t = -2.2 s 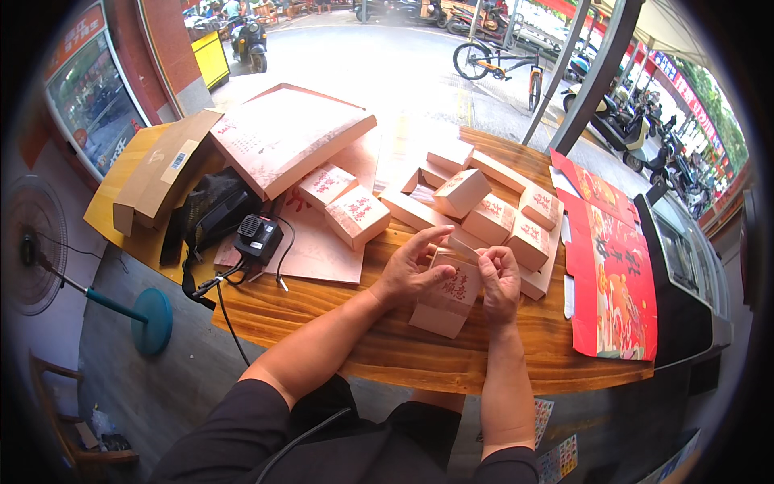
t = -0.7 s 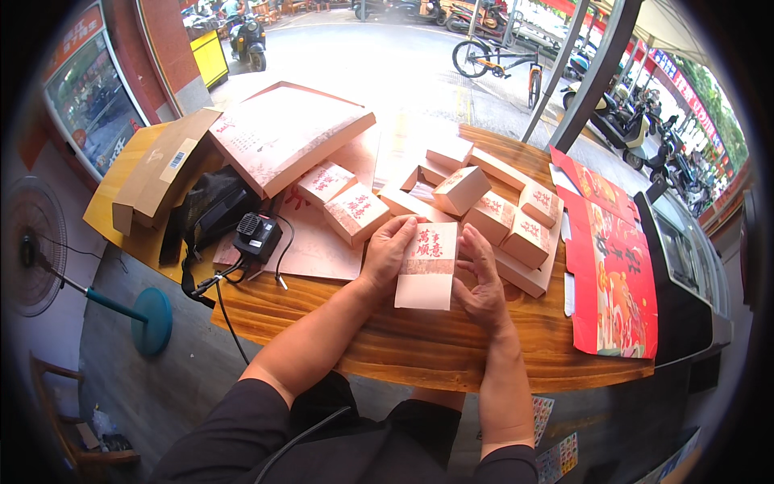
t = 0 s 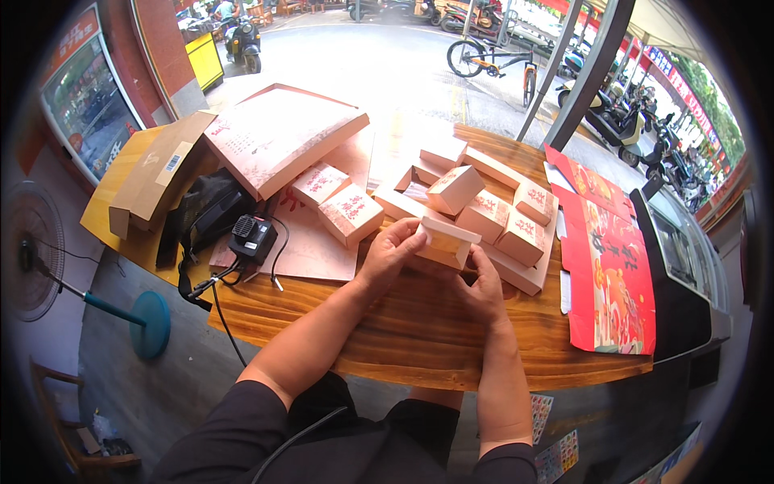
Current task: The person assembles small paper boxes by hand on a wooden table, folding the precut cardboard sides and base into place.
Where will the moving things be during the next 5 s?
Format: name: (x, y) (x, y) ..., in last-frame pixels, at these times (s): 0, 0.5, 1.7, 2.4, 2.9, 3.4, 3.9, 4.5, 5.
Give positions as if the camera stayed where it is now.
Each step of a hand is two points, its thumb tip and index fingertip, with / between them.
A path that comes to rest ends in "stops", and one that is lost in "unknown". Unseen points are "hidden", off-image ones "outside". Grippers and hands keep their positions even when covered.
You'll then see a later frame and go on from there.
left hand: (422, 232)/(432, 226) (430, 243)/(435, 231) (438, 261)/(438, 228) (434, 251)/(439, 228) (434, 252)/(436, 227) (421, 228)/(427, 216) (423, 235)/(430, 221) stops
right hand: (445, 271)/(456, 244) (458, 263)/(463, 241) (461, 263)/(466, 242) (464, 260)/(468, 234) (465, 257)/(466, 235) (459, 261)/(466, 233) (458, 261)/(466, 236) (457, 258)/(466, 236) (467, 250)/(484, 244)

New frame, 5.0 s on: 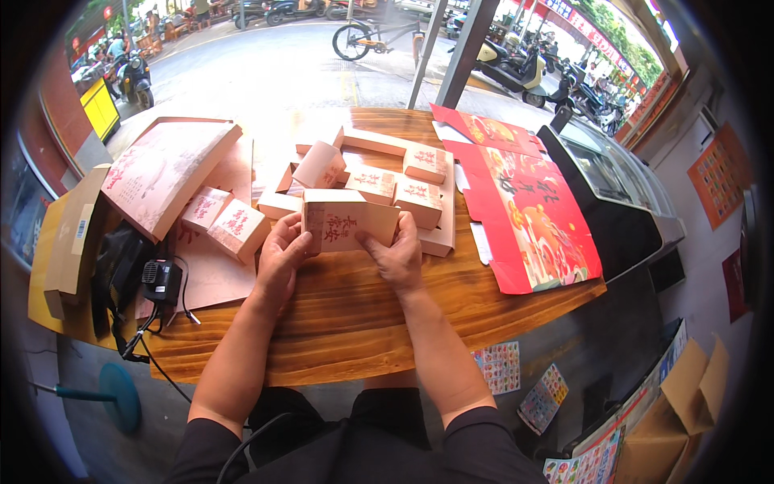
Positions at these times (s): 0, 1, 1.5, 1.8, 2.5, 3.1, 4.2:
small pink paper box with red characters: (339, 223) (330, 222) (341, 209) (340, 219) (335, 227) (338, 221) (345, 237)
left hand: (305, 232)/(309, 214) (302, 225)/(312, 217) (284, 223)/(303, 215) (295, 234)/(283, 197) (294, 231)/(302, 213) (324, 242)/(299, 206) (321, 267)/(339, 236)
right hand: (358, 231)/(375, 220) (343, 254)/(350, 216) (360, 233)/(359, 214) (362, 236)/(361, 216) (365, 226)/(367, 212) (370, 232)/(371, 218) (375, 238)/(365, 206)

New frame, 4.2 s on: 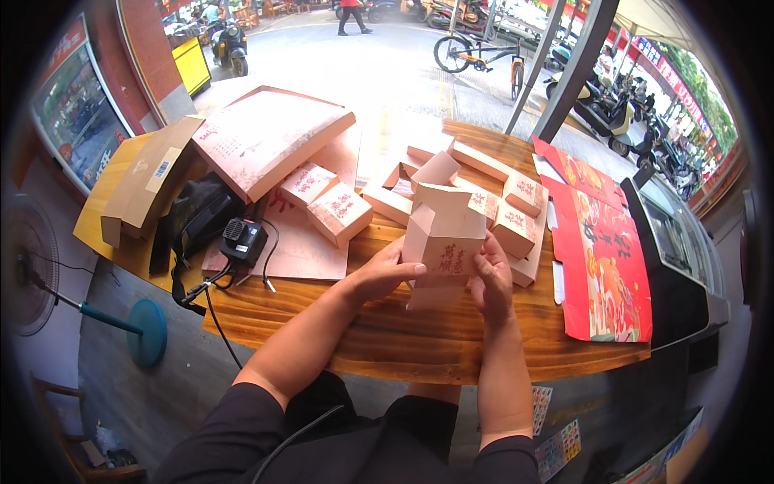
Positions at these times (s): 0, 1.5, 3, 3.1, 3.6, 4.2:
small pink paper box with red characters: (446, 247) (425, 270) (422, 282) (423, 286) (418, 291) (417, 290)
left hand: (421, 269)/(438, 244) (417, 234)/(414, 239) (424, 244)/(427, 239) (427, 249)/(429, 241) (426, 251)/(426, 241) (423, 248)/(421, 242)
right hand: (475, 255)/(469, 222) (453, 253)/(461, 245) (450, 260)/(454, 255) (451, 262)/(454, 259) (447, 270)/(444, 262) (446, 271)/(438, 261)

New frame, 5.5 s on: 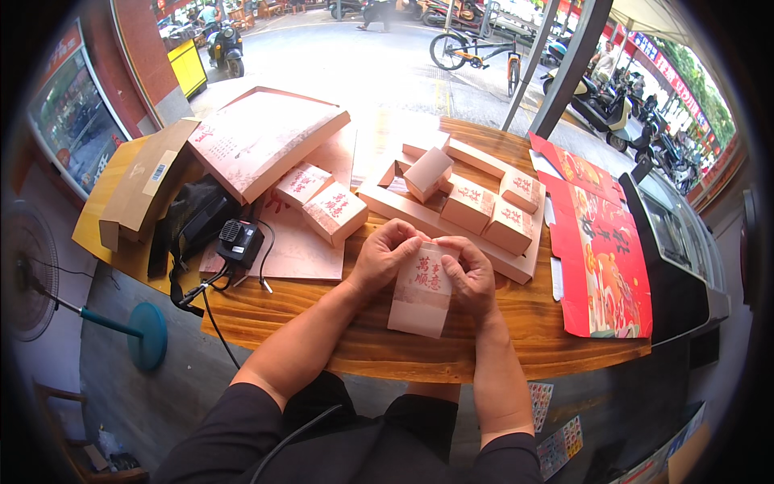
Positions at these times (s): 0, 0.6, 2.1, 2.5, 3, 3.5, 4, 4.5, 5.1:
small pink paper box with red characters: (423, 281) (427, 283) (429, 268) (428, 271) (417, 255) (426, 243) (428, 254) stops
left hand: (417, 239)/(418, 239) (418, 239)/(421, 241) (424, 250)/(422, 230) (422, 244)/(420, 234) (390, 215)/(411, 225) (407, 230)/(413, 223) (408, 240)/(416, 224) (415, 243)/(417, 222) (418, 243)/(420, 225)
right hand: (442, 259)/(439, 244) (444, 259)/(442, 245) (450, 262)/(458, 235) (450, 256)/(454, 230) (429, 273)/(445, 234) (436, 262)/(446, 231) (457, 254)/(451, 242) (452, 254)/(451, 241) (448, 254)/(452, 242)

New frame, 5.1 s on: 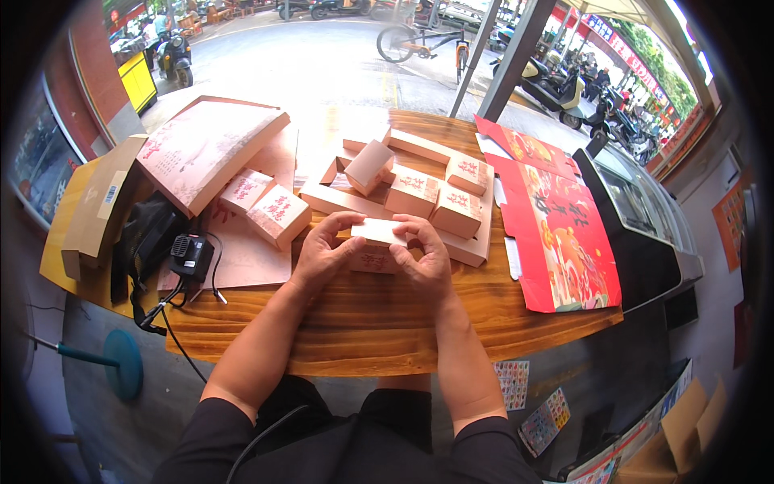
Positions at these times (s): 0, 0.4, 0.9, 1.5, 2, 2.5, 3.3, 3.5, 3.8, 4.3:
small pink paper box with red characters: (377, 244) (377, 246) (382, 245) (379, 223) (383, 229) (378, 231) (382, 224) (373, 217) (379, 216) (393, 215)
left hand: (361, 237)/(363, 219) (358, 235)/(362, 224) (361, 238)/(364, 224) (342, 224)/(351, 209) (356, 224)/(360, 209) (359, 230)/(360, 208) (359, 233)/(356, 210) (354, 227)/(348, 206) (357, 226)/(352, 207) (355, 226)/(365, 214)
right hand: (394, 245)/(397, 233) (395, 243)/(397, 235) (390, 253)/(402, 213) (404, 241)/(410, 211) (399, 246)/(403, 212) (391, 248)/(400, 216) (414, 233)/(426, 217) (414, 240)/(415, 224) (416, 230)/(424, 206) (418, 227)/(418, 216)

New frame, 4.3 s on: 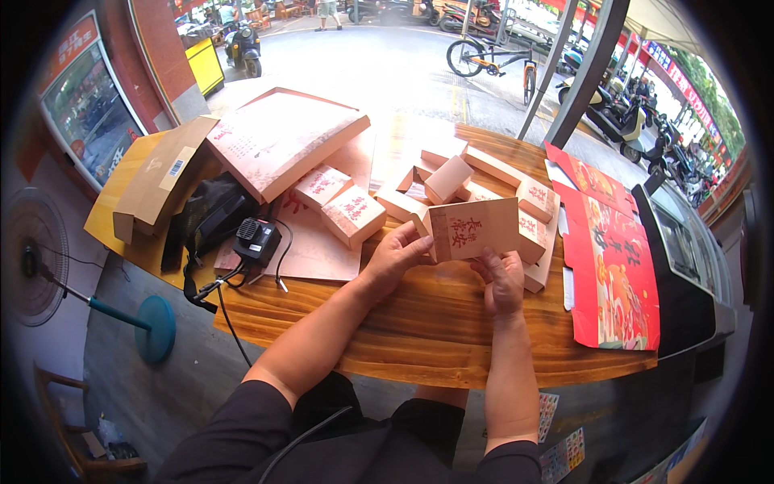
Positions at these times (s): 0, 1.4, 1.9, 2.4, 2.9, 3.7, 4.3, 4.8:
small pink paper box with red characters: (466, 231) (457, 244) (460, 260) (457, 259) (447, 248) (447, 249) (441, 275) (435, 280)
left hand: (429, 237)/(439, 226) (431, 241)/(429, 224) (441, 257)/(449, 241) (447, 265)/(457, 254) (423, 233)/(440, 224) (424, 236)/(433, 212) (426, 235)/(432, 245) (432, 243)/(428, 230)
right hand: (488, 246)/(487, 236) (496, 249)/(491, 239) (462, 272)/(473, 225) (479, 261)/(478, 240) (467, 250)/(480, 227) (461, 262)/(477, 220) (461, 262)/(468, 247) (466, 256)/(466, 252)

